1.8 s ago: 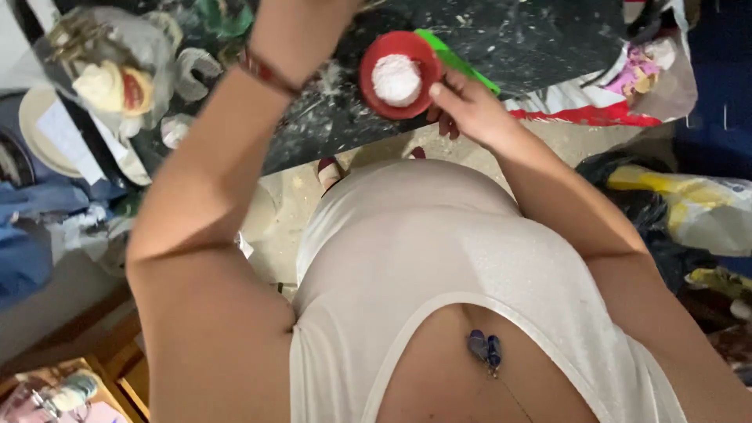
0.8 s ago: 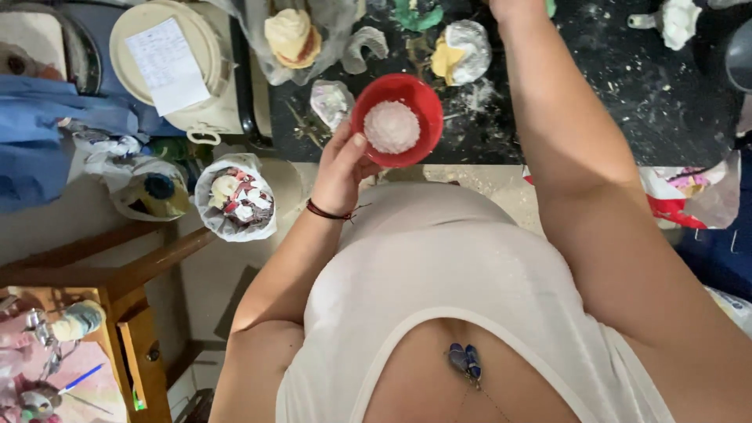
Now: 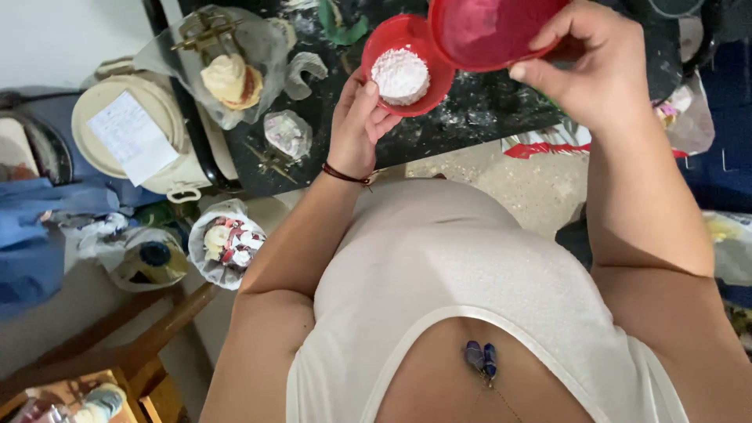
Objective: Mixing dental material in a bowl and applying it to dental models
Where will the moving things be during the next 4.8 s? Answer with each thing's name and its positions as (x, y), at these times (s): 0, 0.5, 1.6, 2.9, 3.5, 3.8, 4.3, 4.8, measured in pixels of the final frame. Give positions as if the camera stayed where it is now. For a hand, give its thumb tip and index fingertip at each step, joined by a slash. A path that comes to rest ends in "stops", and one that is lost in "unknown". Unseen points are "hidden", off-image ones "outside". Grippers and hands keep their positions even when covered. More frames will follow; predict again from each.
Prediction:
small red mixing bowl: (408, 66) (451, 73) (444, 77) (382, 123) (439, 100) (469, 91) (469, 101) (469, 101)
larger red water bowl: (498, 21) (537, 46) (542, 37) hidden hidden hidden hidden hidden
green plastic spatula: (542, 77) (542, 77) (542, 77) hidden (552, 54) (526, 83) (484, 88) (475, 120)
left hand: (372, 86)/(376, 69) (419, 86)/(422, 64) (408, 90)/(417, 72) (347, 135)/(363, 101) (406, 101)/(432, 74) (428, 83)/(460, 64) (436, 77)/(477, 71) (435, 76)/(476, 73)
right hand: (509, 65)/(539, 46) (538, 88)/(572, 83) (542, 73)/(581, 77) unknown

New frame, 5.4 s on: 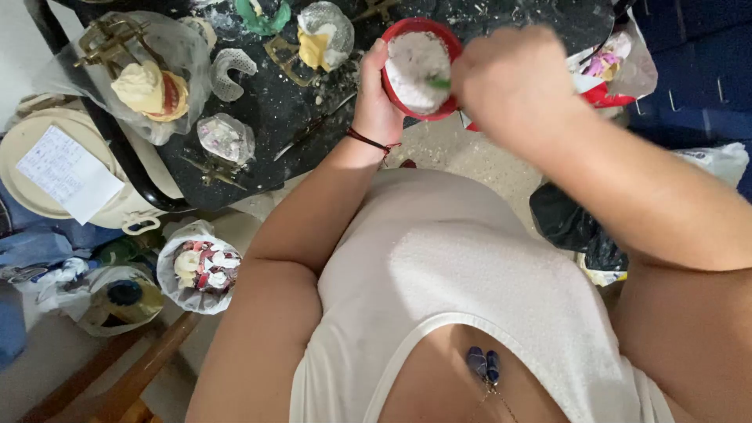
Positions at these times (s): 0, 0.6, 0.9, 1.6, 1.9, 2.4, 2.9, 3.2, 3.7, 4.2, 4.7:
small red mixing bowl: (422, 69) (467, 55) (475, 59) (427, 53) (410, 52) (384, 55) (316, 69) (286, 96) (310, 65) (345, 66) (347, 70)
green plastic spatula: (441, 82) (484, 40) (475, 41) (431, 58) (447, 62) (423, 62) (379, 80) (348, 99) (373, 75) (405, 84) (405, 91)
left hand: (384, 46)/(423, 38) (426, 33)/(464, 24) (433, 35)/(471, 29) (396, 27)/(430, 26) (373, 30)/(409, 22) (360, 48)/(369, 24) (270, 81)/(289, 42) (241, 111)/(254, 71) (260, 77)/(277, 39) (301, 68)/(318, 30) (305, 69)/(321, 31)
right hand: (486, 77)/(483, 77) (513, 41)/(520, 42) (514, 38)/(513, 38) (483, 42)/(476, 50) (451, 64)/(485, 60) (418, 58)/(457, 67) outside outside outside (431, 20)/outside (431, 22)/(467, 9)

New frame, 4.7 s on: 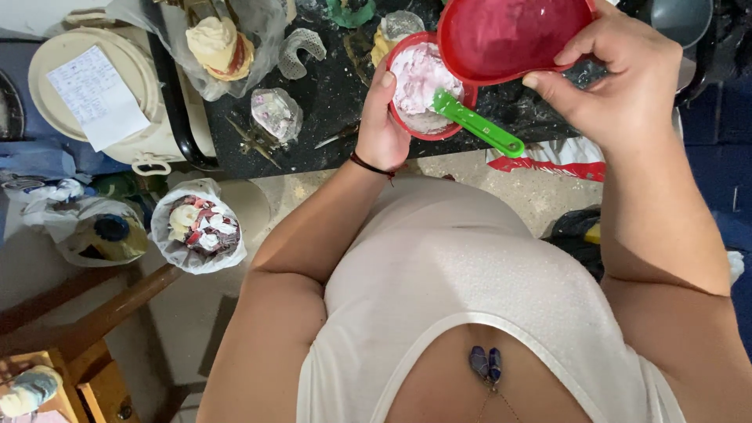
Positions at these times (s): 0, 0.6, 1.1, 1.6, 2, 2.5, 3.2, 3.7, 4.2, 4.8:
small red mixing bowl: (429, 87) (416, 87) (373, 106) (447, 85) (562, 104) (596, 104) (598, 79) (608, 87) (624, 108) (576, 77)
larger red water bowl: (516, 33) outside hidden hidden hidden hidden hidden outside stops
green plastic spatula: (477, 123) (464, 124) (425, 135) (469, 106) (594, 88) (623, 84) (609, 102) (608, 96) (648, 70) (580, 118)
left hand: (392, 75)/(415, 43) (374, 80)/(399, 51) (326, 104)/(349, 71) (413, 78)/(426, 51) (544, 82)/(568, 59) (587, 79)/(603, 54) (578, 56)/(597, 22) (595, 49)/(621, 42) (607, 85)/(628, 55) (559, 63)/(552, 31)
right hand: (524, 67)/(564, 67) (494, 15)/(516, 10) outside (491, 140)/(505, 111) (581, 96)/(625, 107) (621, 88)/(653, 95) (615, 104)/(649, 113) (640, 92)/(651, 95) (681, 69)/(692, 62) (585, 123)/(580, 152)

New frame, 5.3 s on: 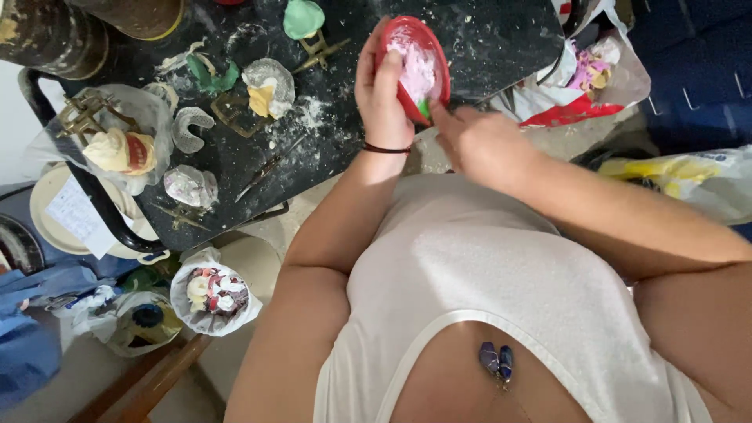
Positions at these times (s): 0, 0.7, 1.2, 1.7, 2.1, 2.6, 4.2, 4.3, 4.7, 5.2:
small red mixing bowl: (412, 68) (421, 74) (425, 71) (434, 67) (414, 65) (411, 57) (456, 78) (447, 63) (417, 65) (425, 50)
green plastic spatula: (425, 108) (455, 46) (460, 38) (466, 29) (427, 114) (422, 96) (488, 27) (482, 14) (431, 111) (436, 82)
left hand: (391, 57)/(386, 28) (407, 62)/(399, 18) (420, 53)/(419, 24) (421, 55)/(414, 43) (381, 79)/(383, 28) (391, 49)/(381, 20) (436, 64)/(442, 45) (445, 56)/(429, 34) (383, 75)/(378, 33) (409, 45)/(398, 24)
right hand: (454, 131)/(432, 93) (448, 58)/(469, 61) unknown

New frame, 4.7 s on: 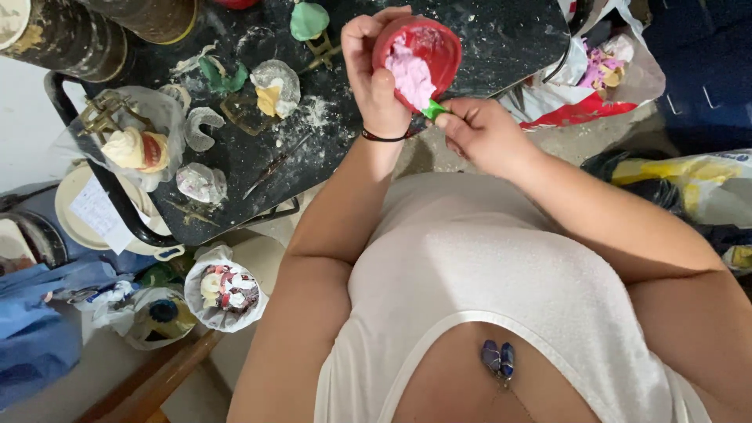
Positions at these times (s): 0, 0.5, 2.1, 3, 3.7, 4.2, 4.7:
small red mixing bowl: (417, 62) (426, 48) (462, 59) (432, 49) (446, 48) (451, 42) (457, 41)
green plastic spatula: (434, 109) (439, 80) (471, 17) (450, 71) (476, 27) (502, 3) hidden
left hand: (383, 72)/(379, 32) (410, 43)/(400, 23) (441, 48)/(441, 23) (409, 41)/(401, 11) (433, 37)/outside (455, 35)/outside (453, 32)/(435, 6)
right hand: (440, 117)/(453, 136) (473, 110)/(449, 72) (484, 21)/(497, 8) (480, 97)/(459, 65) (485, 58)/(474, 24) (530, 0)/outside unknown

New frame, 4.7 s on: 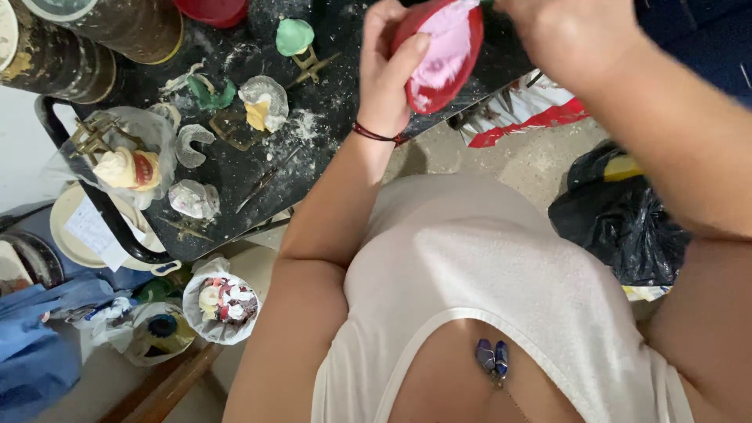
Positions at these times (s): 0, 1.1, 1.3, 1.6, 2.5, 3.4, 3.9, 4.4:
small red mixing bowl: (438, 53) (418, 62) (434, 56) (421, 63) (476, 88) (467, 43) (455, 36) (465, 45)
green plastic spatula: hidden (498, 69) (500, 75) (490, 88) hidden (452, 55) (451, 49) (483, 2)
left hand: (434, 45)/(415, 21) (377, 45)/(405, 28) (402, 42)/(410, 23) (391, 44)/(409, 26) (453, 80)/(465, 30) (427, 36)/(440, 2) (427, 23)/outside (445, 25)/outside

